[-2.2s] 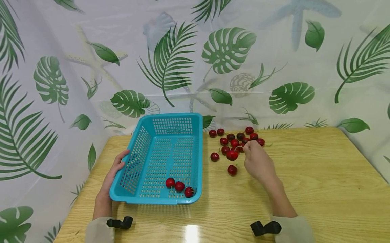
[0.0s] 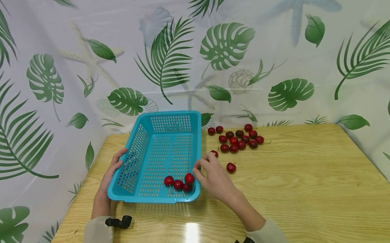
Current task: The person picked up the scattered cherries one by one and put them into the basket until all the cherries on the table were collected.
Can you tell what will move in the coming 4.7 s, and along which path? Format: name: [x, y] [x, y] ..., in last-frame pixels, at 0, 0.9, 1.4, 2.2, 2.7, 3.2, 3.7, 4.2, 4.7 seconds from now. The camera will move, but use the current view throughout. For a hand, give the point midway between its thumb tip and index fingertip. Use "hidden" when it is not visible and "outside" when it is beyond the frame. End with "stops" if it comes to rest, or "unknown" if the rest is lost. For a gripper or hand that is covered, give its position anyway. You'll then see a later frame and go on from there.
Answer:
red cherry: [190, 178] [183, 173] stops
red cherry: [231, 167] [231, 167] [231, 167] hidden hidden hidden [233, 165] [233, 163] [230, 158]
right hand: [201, 167] [200, 166] [204, 160] [228, 157] [230, 162] [231, 161] [239, 157] [241, 163] [238, 160]

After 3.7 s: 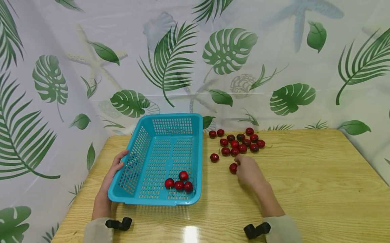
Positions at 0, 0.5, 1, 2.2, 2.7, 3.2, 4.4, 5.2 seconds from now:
red cherry: [233, 168] [234, 167] [231, 162] [168, 165] [171, 170] hidden [176, 171] [176, 171]
right hand: [240, 161] [242, 166] [239, 163] [186, 163] [187, 166] [182, 162] [249, 145] [239, 152]

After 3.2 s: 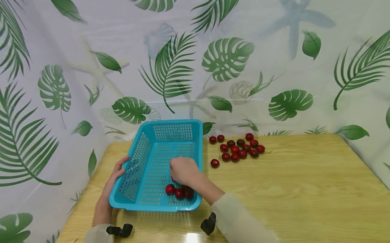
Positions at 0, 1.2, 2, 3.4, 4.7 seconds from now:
right hand: [182, 167] [249, 150] [239, 157] [246, 156] [251, 160]

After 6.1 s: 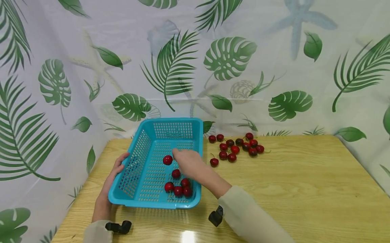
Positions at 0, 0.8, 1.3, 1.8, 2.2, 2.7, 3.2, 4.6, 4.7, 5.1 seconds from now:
red cherry: [168, 160] [173, 165] [175, 160] [180, 163] [184, 164] [189, 167] stops
dark red cherry: [232, 157] [232, 157] [232, 157] [232, 157] [232, 157] [232, 157] hidden [237, 160] [238, 161] [240, 162]
right hand: [186, 158] [189, 163] [187, 160] [186, 159] [186, 154] [202, 145] [227, 147] [236, 156] [237, 157] [239, 159]

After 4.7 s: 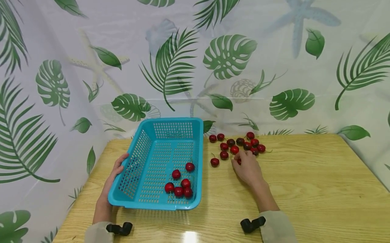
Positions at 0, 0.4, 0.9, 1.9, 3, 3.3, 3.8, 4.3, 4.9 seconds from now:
right hand: [237, 157] [240, 159] [239, 162] [246, 156] [237, 156] [236, 158] [238, 156] stops

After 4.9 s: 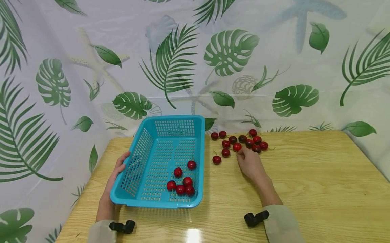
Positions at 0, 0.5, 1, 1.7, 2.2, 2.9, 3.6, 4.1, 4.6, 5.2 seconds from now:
bright red cherry: [237, 147] [237, 150] [231, 141] [188, 143] [166, 172] stops
right hand: [241, 152] [243, 149] [235, 143] [196, 146] [178, 167] [181, 176] [177, 174] [171, 164] [201, 145] [241, 141]

